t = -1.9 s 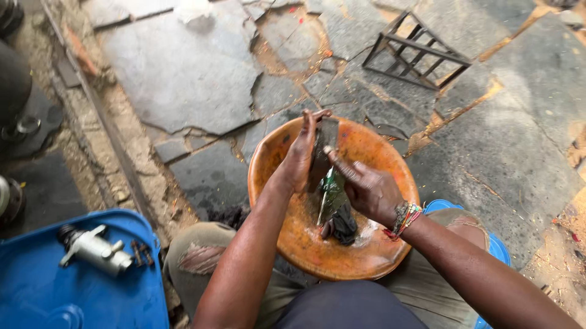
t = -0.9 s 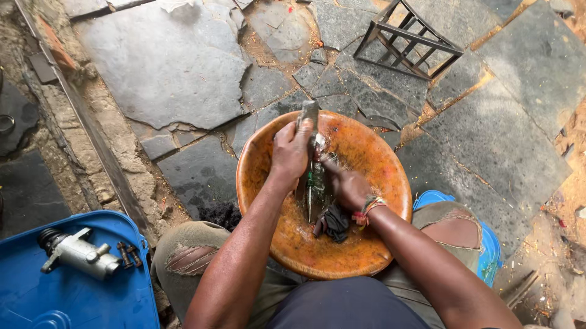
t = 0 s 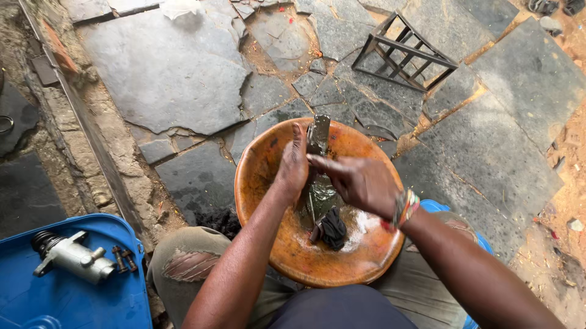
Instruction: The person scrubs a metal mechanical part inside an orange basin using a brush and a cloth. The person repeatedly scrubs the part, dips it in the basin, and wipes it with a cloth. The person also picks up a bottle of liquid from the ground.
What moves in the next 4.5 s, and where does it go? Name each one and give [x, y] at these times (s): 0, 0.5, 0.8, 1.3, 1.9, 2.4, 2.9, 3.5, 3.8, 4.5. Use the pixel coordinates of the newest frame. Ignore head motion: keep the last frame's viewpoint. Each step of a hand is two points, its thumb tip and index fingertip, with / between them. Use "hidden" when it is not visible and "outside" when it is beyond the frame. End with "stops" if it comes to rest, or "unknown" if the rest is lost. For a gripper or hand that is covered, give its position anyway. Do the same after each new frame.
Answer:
dark metal flange with a large bore: [317, 151] [321, 152] [315, 157] [313, 154] [293, 154] [291, 151] [304, 149] stops
thin pale toothbrush: [316, 162] [333, 117] [311, 191] [327, 153] hidden hidden [333, 156] [324, 154] [322, 175] [328, 175]
left hand: [293, 128]/[321, 134] [298, 126]/[326, 156] [290, 120]/[326, 130] [294, 119]/[325, 139] [268, 115]/[295, 129] [268, 119]/[293, 128] [294, 112]/[304, 117] [301, 114]/[312, 119] [303, 116]/[312, 121] [302, 118]/[307, 122]
right hand: [332, 176]/[312, 159] [344, 129]/[329, 109] [334, 205]/[306, 183] [337, 173]/[328, 150] [309, 203]/[302, 178] [317, 199]/[312, 171] [334, 174]/[331, 151] [329, 173]/[320, 151] [337, 194]/[318, 170] [340, 187]/[319, 168]

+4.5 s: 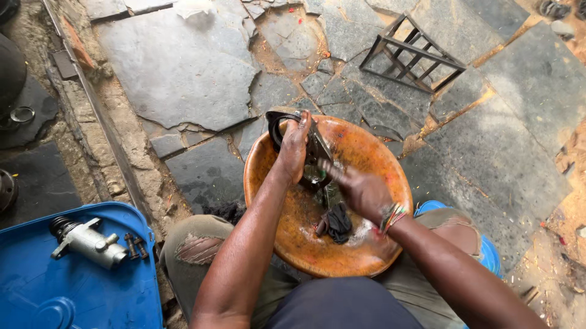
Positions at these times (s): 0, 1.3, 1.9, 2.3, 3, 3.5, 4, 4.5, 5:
dark metal flange with a large bore: [309, 144] [301, 143] [300, 143] [300, 144] [309, 145] [303, 142] [299, 136] [298, 135] [299, 141]
thin pale toothbrush: [330, 169] [317, 160] [311, 179] [310, 177] [335, 183] [316, 171] [309, 175] [308, 187] [322, 159]
left hand: [303, 113]/[310, 118] [282, 104]/[296, 121] [278, 106]/[297, 123] [276, 108]/[294, 127] [297, 119]/[309, 123] [291, 117]/[297, 125] [292, 113]/[297, 118] [298, 116]/[299, 118] [291, 114]/[293, 122]
right hand: [342, 181]/[321, 163] [320, 178]/[312, 154] [319, 196]/[308, 174] [316, 195]/[306, 172] [341, 192]/[329, 178] [316, 178]/[311, 162] [312, 189]/[307, 167] [314, 203]/[305, 183] [327, 173]/[321, 154]

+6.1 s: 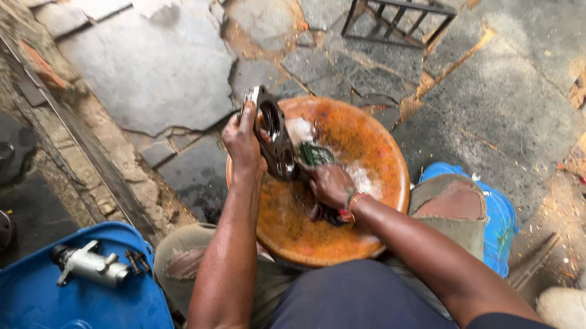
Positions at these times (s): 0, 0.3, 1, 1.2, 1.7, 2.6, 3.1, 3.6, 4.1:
dark metal flange with a large bore: [273, 134] [273, 133] [283, 126] [286, 128] [288, 124] [288, 126] [283, 118] [286, 120] [280, 123]
thin pale toothbrush: [306, 170] [304, 165] [301, 163] [300, 160] hidden hidden [336, 142] [313, 136] [294, 116]
left hand: [245, 102]/[256, 111] [245, 102]/[255, 112] [276, 107]/[279, 108] [279, 109]/[281, 103] [283, 107]/[285, 105] [282, 109]/[283, 103] [284, 108]/[288, 106] [286, 107]/[284, 100] [260, 98]/[274, 97]
right hand: [310, 179]/[297, 160] [315, 175]/[299, 161] [319, 172]/[302, 164] [315, 160]/[314, 165] [305, 180]/[290, 172] [320, 169]/[313, 169] [341, 152]/[333, 141] [320, 156]/[310, 136] [302, 136]/[290, 111]

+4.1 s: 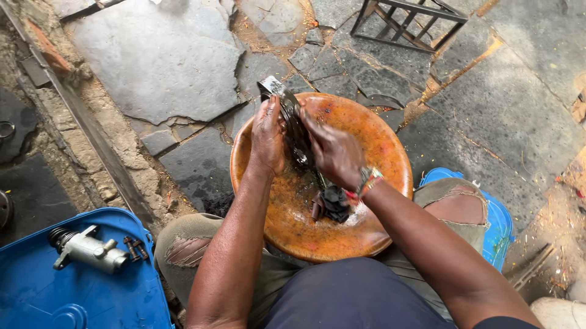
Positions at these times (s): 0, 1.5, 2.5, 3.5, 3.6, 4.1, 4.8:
dark metal flange with a large bore: [291, 123] [292, 123] [293, 126] [296, 126] [299, 127] [310, 124] [312, 128]
thin pale toothbrush: [306, 117] [312, 143] [323, 124] [320, 148] [316, 151] [317, 138] [309, 146]
left hand: [273, 96]/[287, 96] [268, 98]/[280, 94] [277, 100]/[247, 98] [290, 106]/[277, 108] [303, 111]/[287, 111] [318, 113]/[304, 115] [308, 106]/[302, 119]
right hand: [313, 137]/[302, 112] [321, 162]/[309, 138] [314, 144]/[309, 128] [333, 164]/[319, 143] [331, 170]/[316, 142] [327, 143]/[315, 139] [314, 155]/[305, 151]

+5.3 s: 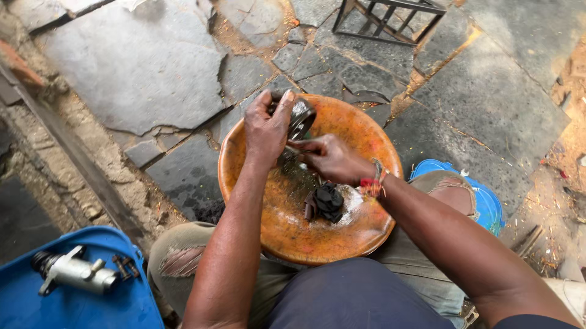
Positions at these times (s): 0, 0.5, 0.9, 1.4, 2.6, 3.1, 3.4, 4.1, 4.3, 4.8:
dark metal flange with a large bore: [297, 119] [294, 114] [291, 117] [292, 121] [300, 121] [302, 116] [306, 106] [299, 112] [298, 111] [294, 113]
thin pale toothbrush: [296, 149] [297, 140] [291, 138] hidden hidden [306, 140] [315, 115] [316, 108] [297, 136] [329, 140]
left hand: [292, 94]/[290, 107] [287, 89]/[285, 100] [281, 94]/[280, 98] [282, 99]/[281, 104] [318, 113]/[301, 105] [306, 100]/[301, 103] [302, 94]/[299, 98] [293, 92]/[293, 93] [291, 91]/[291, 94] [284, 88]/[285, 92]
right hand: [300, 159]/[285, 144] [311, 148]/[293, 140] [296, 151]/[279, 140] [308, 141]/[304, 148] [327, 150]/[312, 133] [316, 152]/[301, 137] [325, 131]/[313, 121] [317, 117]/[305, 102] [299, 149]/[281, 135] [325, 110]/[306, 103]

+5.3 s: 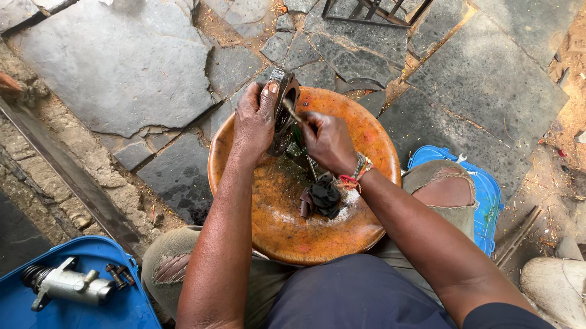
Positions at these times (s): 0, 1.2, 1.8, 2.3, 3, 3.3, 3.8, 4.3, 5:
thin pale toothbrush: [295, 115] [288, 104] hidden hidden [294, 138] [362, 130] [362, 130] [361, 129] [330, 123]
left hand: [275, 85]/[278, 91] [270, 86]/[274, 97] [276, 82]/[280, 94] [268, 99]/[276, 97] [275, 103]/[283, 99] [280, 102]/[289, 100] [277, 99]/[286, 99] [273, 98]/[282, 95] [281, 95]/[287, 96]
right hand: [301, 124]/[296, 121] [287, 113]/[287, 94] [293, 106]/[288, 93] [296, 112]/[294, 110] [299, 146]/[283, 139] [304, 126]/[316, 140] [297, 135]/[307, 144] [306, 128]/[321, 135] [310, 125]/[315, 135]

